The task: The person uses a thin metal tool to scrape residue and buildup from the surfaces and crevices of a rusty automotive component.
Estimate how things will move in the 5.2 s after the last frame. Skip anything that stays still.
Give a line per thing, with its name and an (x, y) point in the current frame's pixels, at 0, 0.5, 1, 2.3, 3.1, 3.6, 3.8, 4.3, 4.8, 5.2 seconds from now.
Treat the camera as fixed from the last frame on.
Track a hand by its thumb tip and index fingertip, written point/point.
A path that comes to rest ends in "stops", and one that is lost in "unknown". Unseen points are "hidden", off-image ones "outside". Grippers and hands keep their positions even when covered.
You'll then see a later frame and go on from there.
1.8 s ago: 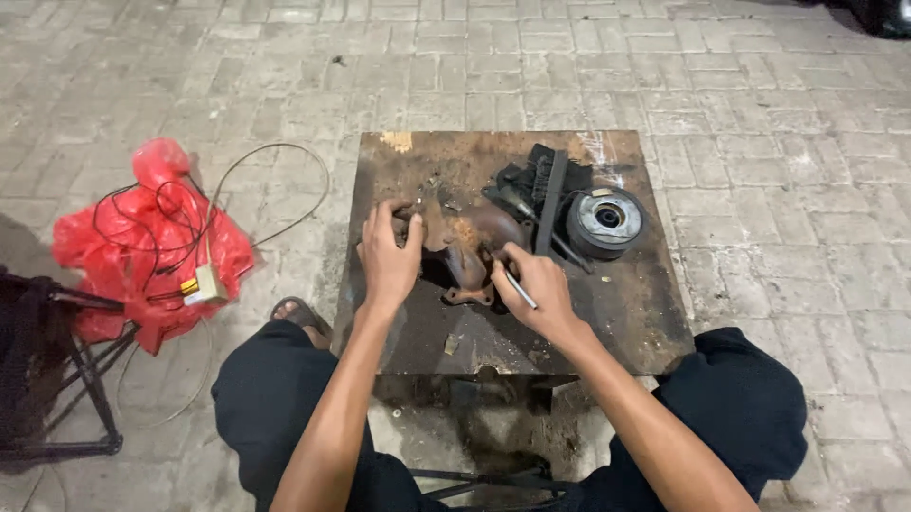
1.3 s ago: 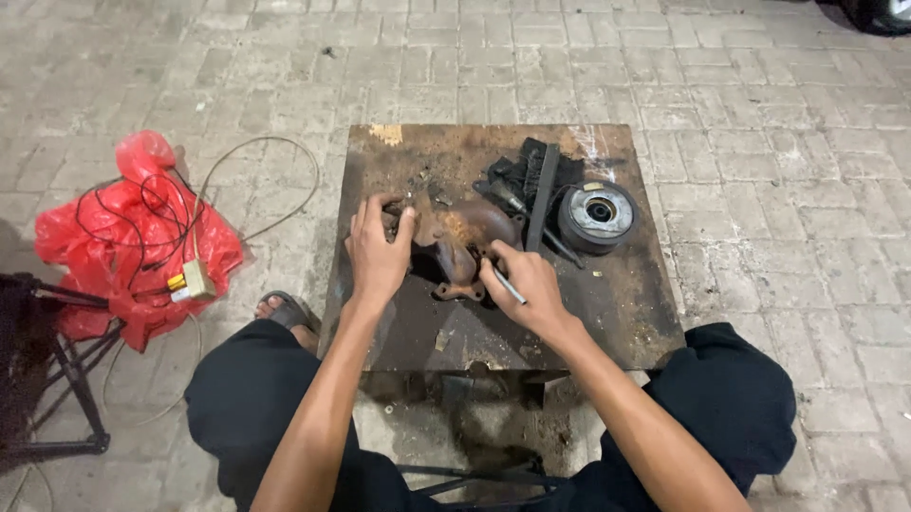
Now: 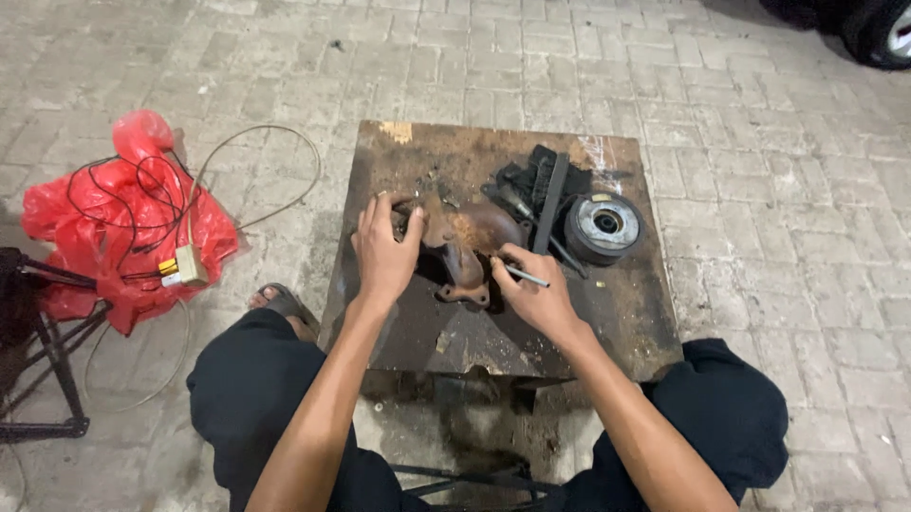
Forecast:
thin silver metal scraper: (517, 272) (513, 278) (499, 259) (508, 276) (501, 254) (508, 253) (515, 273) (660, 264) (664, 268) (660, 257)
right hand: (499, 261)/(496, 274) (492, 266)/(493, 273) (482, 242)/(479, 248) (493, 263)/(493, 271) (479, 239)/(478, 244) (478, 237)/(478, 242) (497, 265)/(498, 274) (637, 238)/(619, 245) (643, 243)/(624, 244) (669, 232)/(635, 235)

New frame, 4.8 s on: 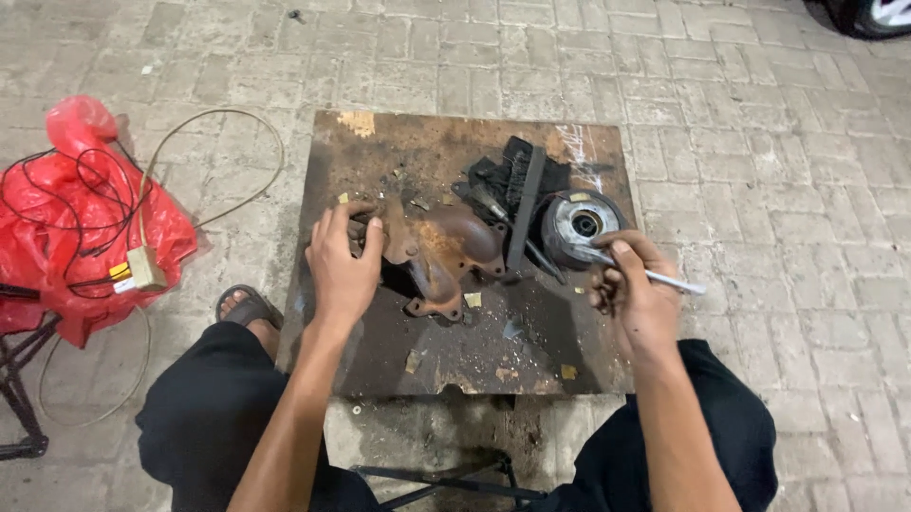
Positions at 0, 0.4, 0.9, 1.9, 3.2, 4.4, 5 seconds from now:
thin silver metal scraper: (639, 270) (634, 259) (499, 286) (495, 280) (502, 275) (501, 257) (507, 255)
right hand: (617, 243)/(597, 243) (644, 233)/(608, 235) (483, 290)/(481, 270) (480, 274)/(471, 272) (492, 272)/(481, 278) (489, 254)/(473, 261) (495, 251)/(482, 264)

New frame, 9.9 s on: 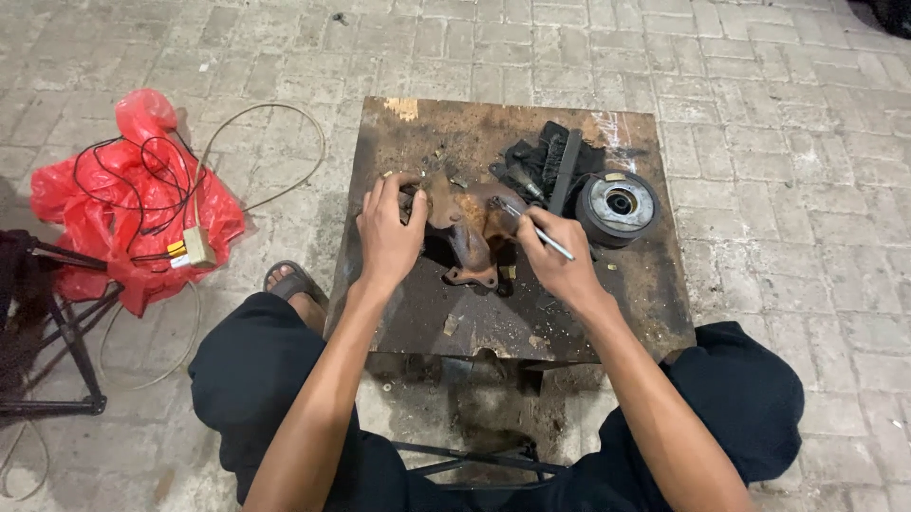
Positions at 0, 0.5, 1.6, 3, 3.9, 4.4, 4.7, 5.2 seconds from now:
thin silver metal scraper: (537, 230) (528, 252) (528, 253) (529, 264) (527, 259) (525, 261) (530, 243) (525, 260)
right hand: (524, 218)/(518, 242) (519, 244)/(522, 264) (516, 241)/(522, 269) (518, 254)/(522, 281) (509, 255)/(516, 274) (512, 251)/(522, 274) (518, 229)/(521, 257) (506, 250)/(519, 273)

